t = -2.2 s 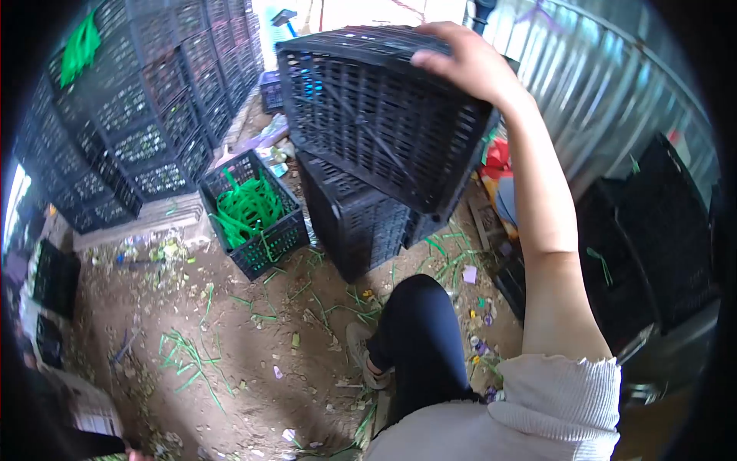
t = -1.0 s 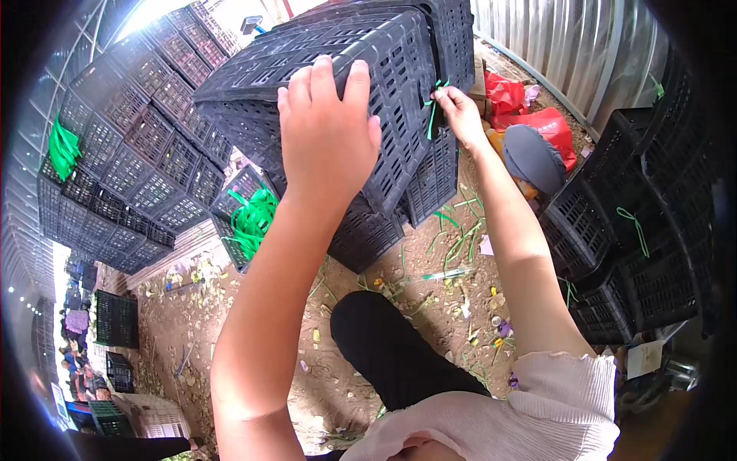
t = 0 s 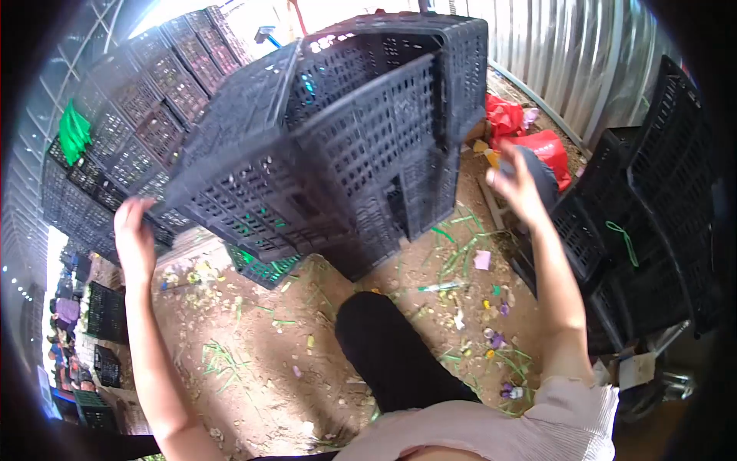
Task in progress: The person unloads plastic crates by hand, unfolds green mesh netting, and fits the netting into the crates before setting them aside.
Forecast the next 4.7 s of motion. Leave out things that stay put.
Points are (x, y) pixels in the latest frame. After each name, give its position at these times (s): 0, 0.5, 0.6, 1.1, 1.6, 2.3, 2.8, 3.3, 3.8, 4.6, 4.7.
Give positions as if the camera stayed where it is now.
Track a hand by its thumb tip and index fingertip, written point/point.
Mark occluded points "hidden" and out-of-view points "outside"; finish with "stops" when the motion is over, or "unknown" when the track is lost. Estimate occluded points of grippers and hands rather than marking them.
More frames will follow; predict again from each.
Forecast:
black plastic crate: (256, 173) (234, 169) (234, 169) (203, 172) (286, 227) (349, 269) (336, 283) (325, 271) (247, 293) (282, 410) (272, 409)
black plastic crate: (461, 81) (407, 58) (409, 66) (447, 70) (503, 188) (464, 230) stops
black plastic crate: (368, 127) (368, 127) (368, 127) (343, 143) (391, 249) (375, 283) (368, 298) stops
green plastic tie strap: hidden hidden hidden hidden (402, 87) (409, 241) (391, 263) (588, 145) (501, 357) hidden hidden
green mesh net: hidden hidden hidden hidden hidden hidden hidden hidden hidden (253, 244) (236, 250)
left hand: (144, 224)/(143, 194) (291, 140)/(256, 115) (283, 145)/(255, 118) (207, 266)/(185, 243) (235, 346)/(189, 338) (298, 337)/(306, 322) (318, 357)/(300, 341) (374, 309)/(341, 277) (257, 307)/(245, 290) outside (239, 460)/(224, 459)
right hand: (489, 175)/(504, 145) (428, 49)/(426, 25) (404, 63)/(403, 36) (529, 58)/(531, 60) (545, 193)/(544, 181) (440, 242)/(434, 218) (389, 241)/(391, 237) unknown

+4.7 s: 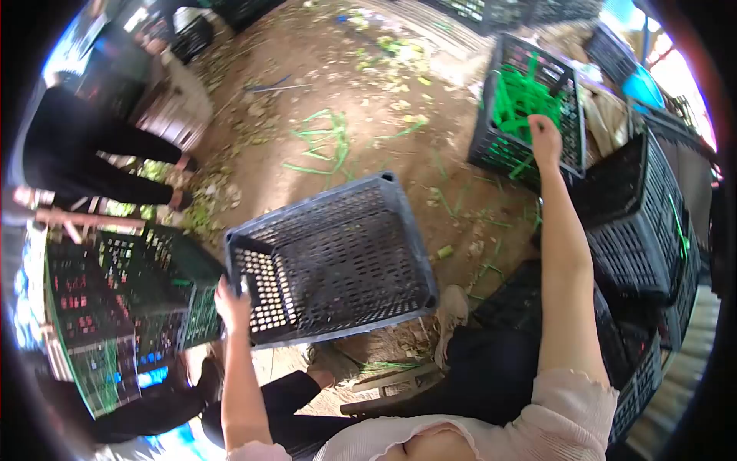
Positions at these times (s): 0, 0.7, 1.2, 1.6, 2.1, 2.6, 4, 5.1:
black plastic crate: (330, 263) (322, 282) stops
green mesh net: (530, 118) (280, 423) (236, 457) (272, 429) (273, 413) (269, 405) (269, 390) (270, 402)
left hand: (236, 293)/(220, 277) (124, 334)/(126, 334) (161, 434)/(149, 422) (250, 438)/(260, 426) (286, 418)/(287, 414) (259, 401)/(262, 404) (275, 386)/(271, 381) (274, 401)/(278, 402)
right hand: (531, 119)/(532, 116) (597, 445)/(602, 432) (245, 438)/(253, 419) (274, 416)/(275, 409) (290, 425)/(289, 410) (291, 414)/(290, 400) (284, 412)/(289, 405) (284, 418)/(285, 406)

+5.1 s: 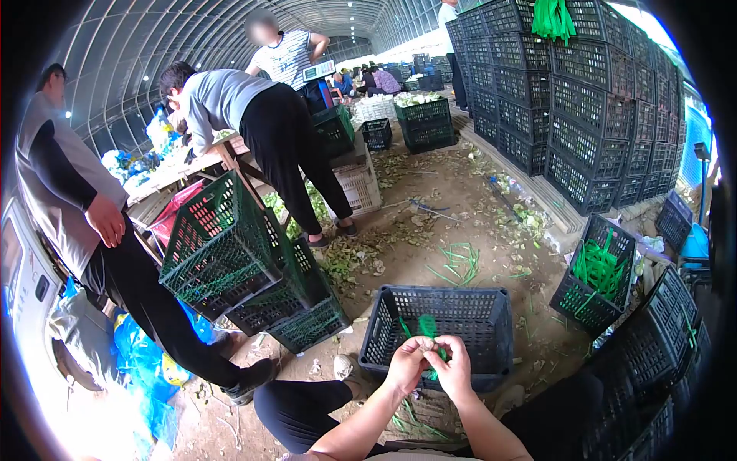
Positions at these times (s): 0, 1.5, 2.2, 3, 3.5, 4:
green mesh net: (427, 339) (421, 326) (413, 324) (431, 312) (427, 333) (437, 319)
left hand: (426, 343)/(429, 344) (378, 293)/(392, 309) (397, 310)/(417, 321) (323, 277)/(335, 277) (312, 308)/(318, 306) (317, 315)/(326, 318)
right hand: (430, 352)/(438, 342) (465, 297)/(461, 301) (426, 299)/(431, 299) (531, 292)/(529, 298) (503, 324)/(496, 327) (543, 288)/(540, 290)

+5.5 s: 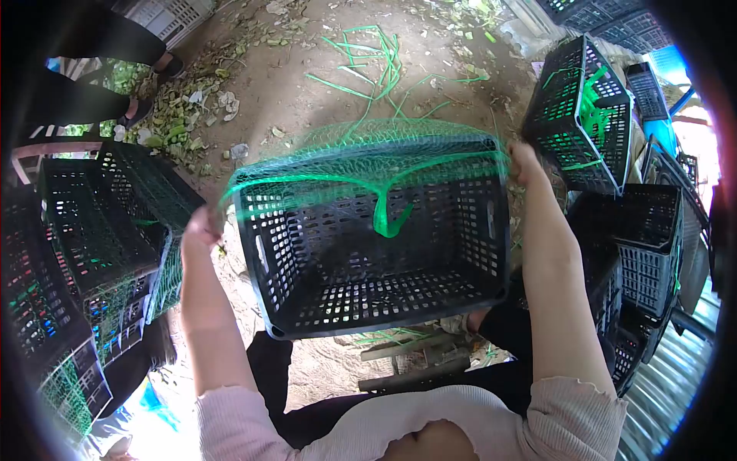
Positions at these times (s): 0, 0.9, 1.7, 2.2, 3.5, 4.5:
black plastic crate: (374, 236) (374, 236) (408, 263) (412, 254) (403, 235) (396, 242)
green mesh net: (378, 181) (413, 301) (414, 289) (404, 262) (411, 258) (392, 249)
left hand: (215, 199)/(227, 200) (248, 347)/(254, 353) (281, 295)/(294, 274) (293, 290)/(310, 276) (249, 221)/(255, 219) (286, 188)/(280, 187)
right hand: (506, 144)/(509, 153) (535, 253)/(533, 252) (532, 299)/(523, 311) (514, 301)/(504, 299) (548, 188)/(534, 185) (485, 162)/(489, 166)

